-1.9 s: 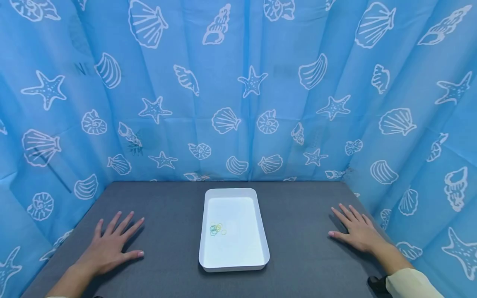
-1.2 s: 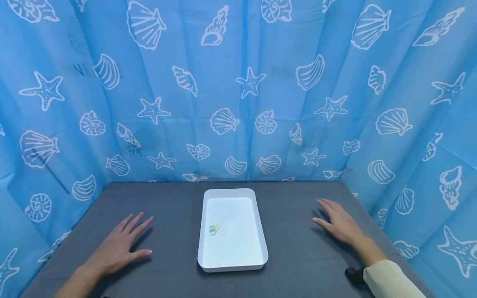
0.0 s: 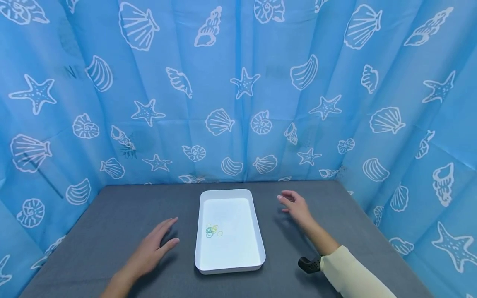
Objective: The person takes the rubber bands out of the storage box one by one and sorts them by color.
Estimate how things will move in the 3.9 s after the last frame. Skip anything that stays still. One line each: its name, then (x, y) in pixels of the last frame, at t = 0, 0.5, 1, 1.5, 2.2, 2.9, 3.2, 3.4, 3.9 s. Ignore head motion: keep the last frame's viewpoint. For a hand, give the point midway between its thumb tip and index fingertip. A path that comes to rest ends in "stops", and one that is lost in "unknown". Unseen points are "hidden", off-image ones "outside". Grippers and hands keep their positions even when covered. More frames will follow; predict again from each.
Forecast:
left hand: (183, 228) (191, 226) (198, 226) (203, 231) stops
right hand: (285, 194) (267, 189) (247, 190) (234, 201) (223, 225) (223, 231) stops

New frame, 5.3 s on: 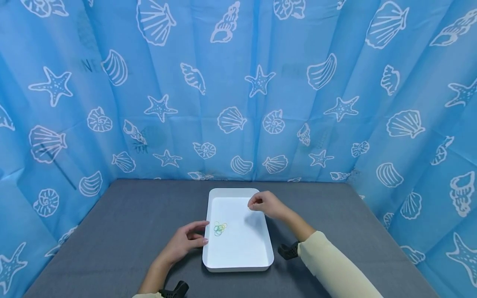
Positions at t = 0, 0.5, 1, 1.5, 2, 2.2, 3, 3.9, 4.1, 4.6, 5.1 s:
yellow rubber band: (249, 208) (264, 206) (270, 208) stops
right hand: (254, 207) (270, 204) (276, 206) (280, 207) (279, 206) (279, 206) (274, 196) (256, 191) (250, 194) (239, 201) (231, 213)

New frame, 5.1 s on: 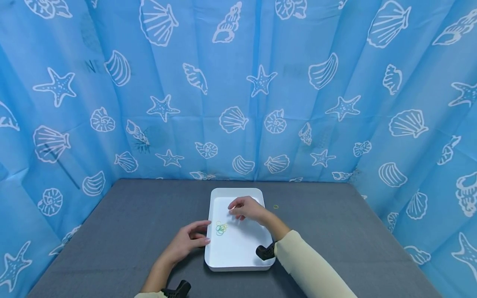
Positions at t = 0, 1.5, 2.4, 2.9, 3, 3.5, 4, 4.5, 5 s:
yellow rubber band: (227, 225) (228, 226) (233, 220) (246, 209) (249, 209) (263, 207) (271, 210) (276, 211) (277, 210)
right hand: (234, 211) (235, 225) (239, 218) (250, 207) (254, 206) (269, 205) (277, 208) (281, 211) (283, 211)

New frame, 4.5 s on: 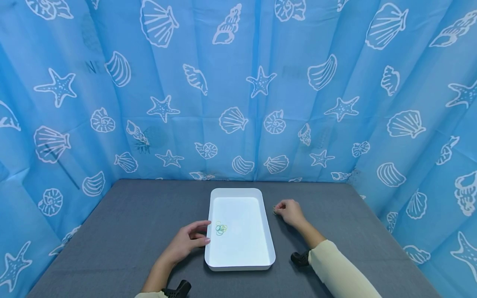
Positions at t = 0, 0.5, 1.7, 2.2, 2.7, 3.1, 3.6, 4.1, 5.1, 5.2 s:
right hand: (281, 211) (282, 211) (277, 202) (267, 195) (248, 197) (233, 207) (225, 222) (225, 230) stops

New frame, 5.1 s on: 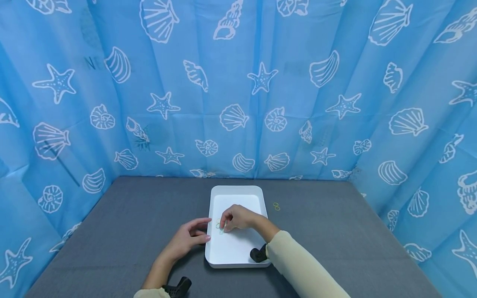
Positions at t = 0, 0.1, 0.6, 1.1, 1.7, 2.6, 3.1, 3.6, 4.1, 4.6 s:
green rubber band: (222, 229) (222, 229) (223, 230) (222, 230) (223, 230) (227, 223) (240, 214) (256, 207) (271, 207) (280, 207)
right hand: (227, 230) (228, 230) (228, 230) (226, 230) (227, 231) (232, 220) (245, 211) (260, 205) (276, 205) (285, 206)

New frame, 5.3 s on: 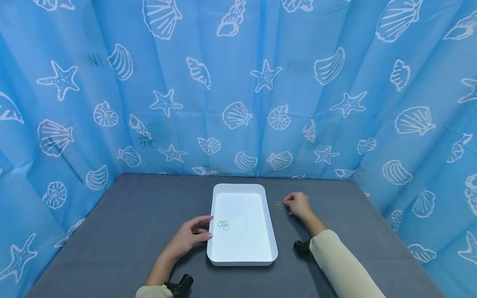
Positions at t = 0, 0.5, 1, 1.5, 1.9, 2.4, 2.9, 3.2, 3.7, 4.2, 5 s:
right hand: (289, 203) (289, 201) (289, 201) (282, 197) (274, 194) (260, 197) (250, 203) (242, 211) (234, 219) (231, 223) (231, 227)

